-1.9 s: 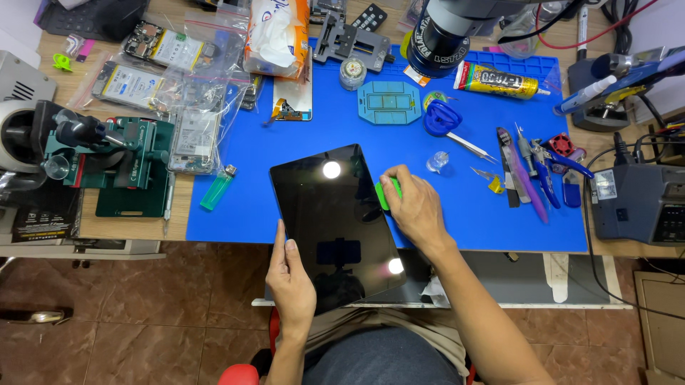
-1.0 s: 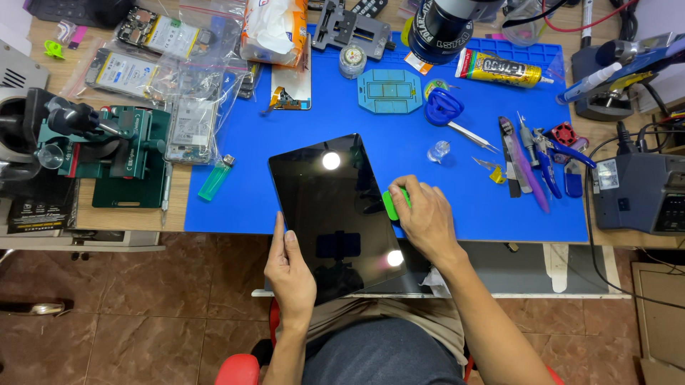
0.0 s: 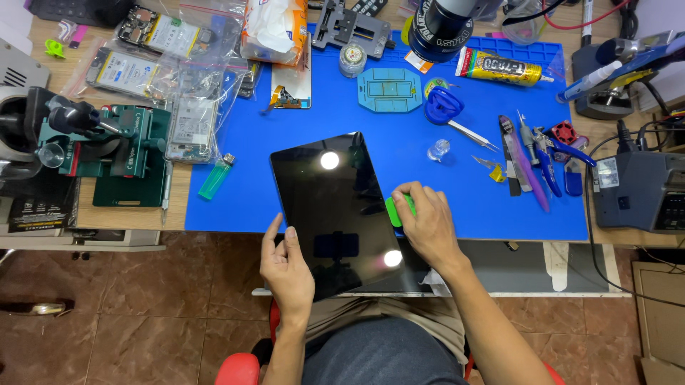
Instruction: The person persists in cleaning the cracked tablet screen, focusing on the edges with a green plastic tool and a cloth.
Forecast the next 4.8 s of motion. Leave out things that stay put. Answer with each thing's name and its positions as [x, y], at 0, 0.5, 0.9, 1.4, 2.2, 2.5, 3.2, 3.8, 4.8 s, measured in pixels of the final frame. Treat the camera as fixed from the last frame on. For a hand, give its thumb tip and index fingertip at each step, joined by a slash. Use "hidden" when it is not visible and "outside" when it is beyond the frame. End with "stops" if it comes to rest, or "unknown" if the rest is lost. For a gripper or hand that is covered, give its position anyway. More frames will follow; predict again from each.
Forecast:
black tablet: [336, 216] [326, 187] stops
green plastic pry card: [398, 210] [388, 179] [388, 181] [390, 187] [400, 183] [413, 186] [408, 182] [427, 189] [390, 176]
crumpled white tissue: [433, 279] [433, 279] [433, 279] [433, 279] [433, 279] [433, 279] [433, 279] [443, 281] [405, 283]
left hand: [289, 233]/[281, 216] [302, 221]/[285, 209] [389, 244]/[373, 220] [388, 244]/[369, 219] [393, 245]/[369, 210] [401, 219]/[373, 177] [335, 287]/[334, 319] [433, 275]/[447, 263] [286, 240]/[259, 224]
right hand: [397, 196]/[395, 201] [382, 163]/[387, 165] [378, 165]/[382, 168] [379, 172]/[382, 174] [394, 167]/[393, 173] [410, 165]/[403, 167] [404, 168]/[401, 167] [426, 174]/[422, 173] [383, 162]/[385, 168]

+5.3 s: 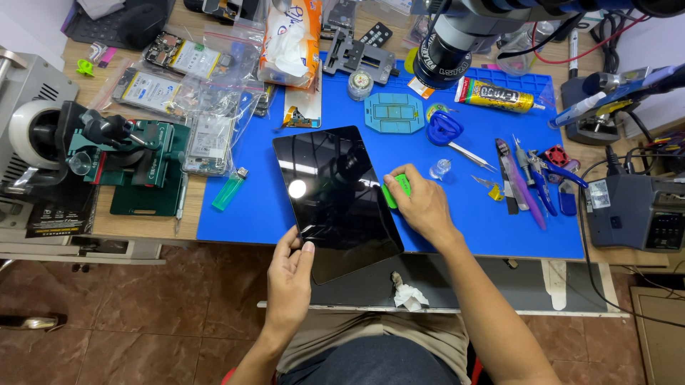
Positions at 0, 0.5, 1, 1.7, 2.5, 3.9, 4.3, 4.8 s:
green plastic pry card: [395, 191] [395, 190] [394, 189] [395, 192] [401, 206] [397, 182] stops
small clear dropper bottle: [440, 169] [440, 169] [440, 169] [440, 169] [440, 169] [427, 186] [419, 194] [417, 196]
left hand: [309, 246]/[300, 224] [313, 224]/[313, 218] [318, 214]/[318, 208] [322, 216]/[316, 196] [315, 216]/[304, 193] [327, 221]/[320, 197] [336, 217]/[324, 192] [337, 217]/[323, 193]
right hand: [388, 178]/[392, 185] [386, 180]/[392, 180] [385, 177]/[391, 179] [387, 179]/[394, 182] [393, 193]/[397, 196] [421, 195]/[426, 161] [416, 203]/[418, 185] [414, 204]/[414, 187]

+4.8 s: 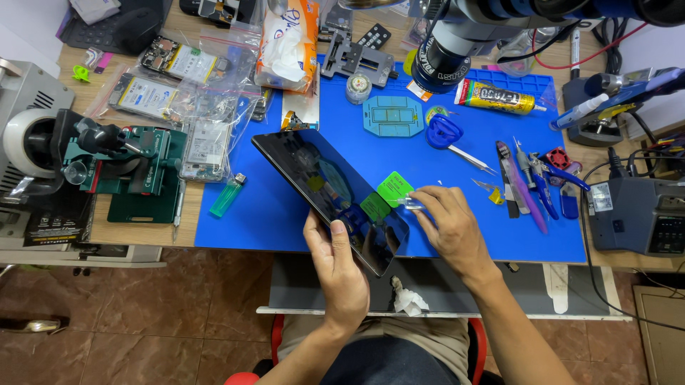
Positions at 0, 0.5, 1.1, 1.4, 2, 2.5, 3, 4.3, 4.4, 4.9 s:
black tablet: [331, 199] [331, 200] [331, 199] [331, 199] [324, 207] [322, 210] [322, 216] [349, 195] stops
green plastic pry card: [395, 189] [395, 189] [395, 190] [395, 190] [394, 191] [386, 193] [388, 204] [399, 215] stops
small clear dropper bottle: [415, 202] [426, 202] [419, 205] [417, 205] [440, 176] stops
left hand: [334, 227]/[320, 201] [334, 226]/[321, 201] [335, 226]/[321, 201] [335, 227]/[321, 202] [302, 239]/[301, 220] [291, 246]/[269, 230] [298, 237]/[263, 222] [344, 254]/[359, 237] [348, 261]/[385, 250] [346, 261]/[386, 251]
right hand: [413, 211]/[412, 193] [418, 214]/[423, 190] [414, 214]/[417, 196] [413, 214]/[415, 196] [434, 183]/[446, 171] [377, 189]/[373, 185] [376, 197]/[380, 199] [396, 198]/[399, 201] [397, 197]/[401, 202] [397, 201]/[402, 207]

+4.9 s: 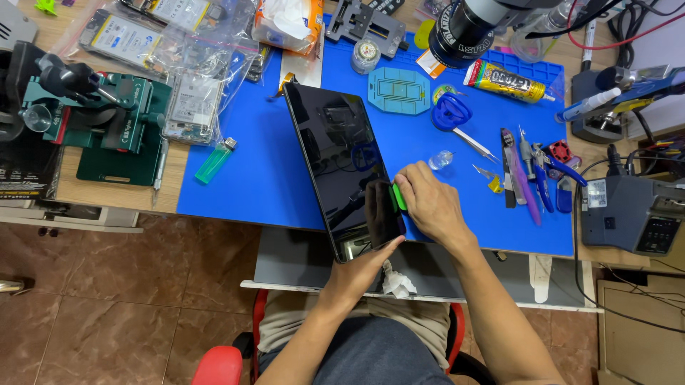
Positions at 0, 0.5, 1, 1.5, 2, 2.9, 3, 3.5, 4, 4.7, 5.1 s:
black tablet: [345, 170] [342, 168] [344, 169] [340, 163] [340, 170] [329, 168] [330, 166] [332, 164] stops
green plastic pry card: [399, 196] [400, 196] [405, 204] [458, 194] [431, 177] [385, 134] [385, 133] [384, 136] [382, 138] [386, 143] [387, 149]
left hand: [337, 236]/[379, 229] [339, 231]/[370, 220] [387, 245]/[376, 218] [403, 232]/[376, 216] [403, 233]/[382, 217] [372, 227]/[368, 217] [372, 227]/[370, 221] [374, 227]/[371, 220] [377, 225]/[374, 236] [384, 226]/[369, 212] [388, 227]/[374, 222]
right hand: [397, 177]/[401, 185] [398, 176]/[402, 182] [401, 185]/[405, 193] [461, 180]/[457, 172] [431, 170]/[430, 157] [380, 116]/[383, 125] [379, 117]/[382, 126] [379, 120]/[383, 128] [379, 124]/[384, 131] [377, 135]/[383, 138] [377, 142]/[384, 145]

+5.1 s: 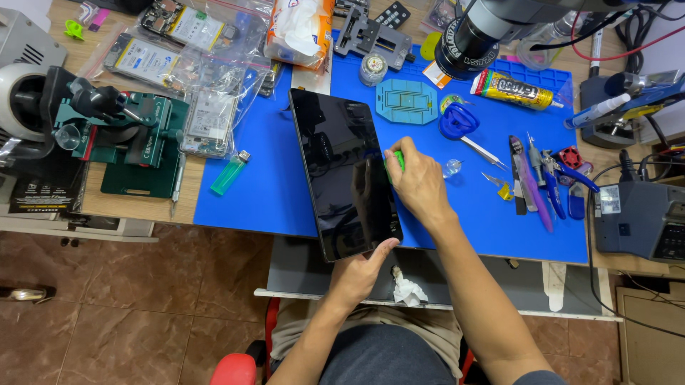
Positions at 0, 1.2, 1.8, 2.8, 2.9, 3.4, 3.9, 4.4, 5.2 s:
green plastic pry card: [396, 161] [404, 192] [405, 199] [406, 204] [407, 208] [411, 220] [413, 218] [415, 214] [411, 191]
left hand: [398, 238]/[384, 233] [399, 240]/[389, 234] [397, 238]/[389, 227] [401, 238]/[390, 229] [399, 243]/[388, 230] [394, 244]/[383, 228] [291, 203]/[288, 185] [311, 196]/[289, 170] [336, 202]/[292, 166]
right hand: [387, 154]/[393, 157] [397, 179]/[402, 182] [400, 183]/[404, 186] [401, 190]/[404, 192] [403, 194]/[406, 196] [405, 206]/[410, 210] [406, 205]/[410, 209] [409, 201]/[412, 205] [406, 179]/[410, 181]

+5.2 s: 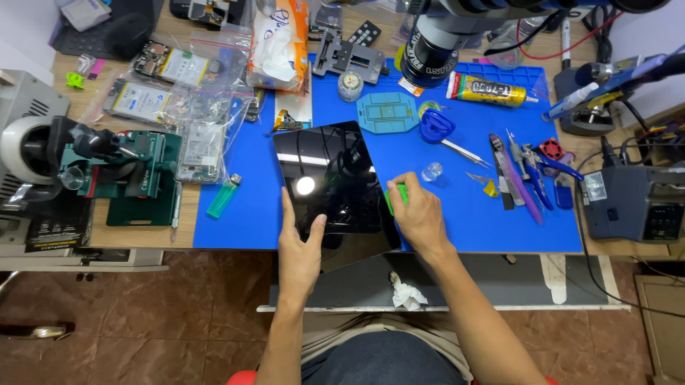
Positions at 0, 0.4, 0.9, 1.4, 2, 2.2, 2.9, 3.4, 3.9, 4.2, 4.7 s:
green plastic pry card: [396, 198] [397, 185] [393, 181] [389, 179] [394, 188] [395, 190] [402, 205] [406, 217] stops
left hand: [322, 215]/[278, 185] [321, 215]/[279, 188] [322, 214]/[279, 186] [323, 211]/[281, 181] [320, 209]/[286, 180] [320, 209]/[287, 180] [318, 209]/[286, 183] [318, 210]/[288, 184] [319, 210]/[288, 182] [319, 211]/[288, 181] [327, 211]/[296, 184]
right hand: [389, 186]/[394, 188] [391, 171]/[392, 176] [385, 169]/[390, 171] [381, 168]/[388, 170] [387, 176]/[391, 179] [388, 178]/[393, 181] [393, 195]/[399, 197] [397, 204]/[403, 209] [405, 209]/[413, 190] [404, 210]/[406, 212] [398, 204]/[412, 215]

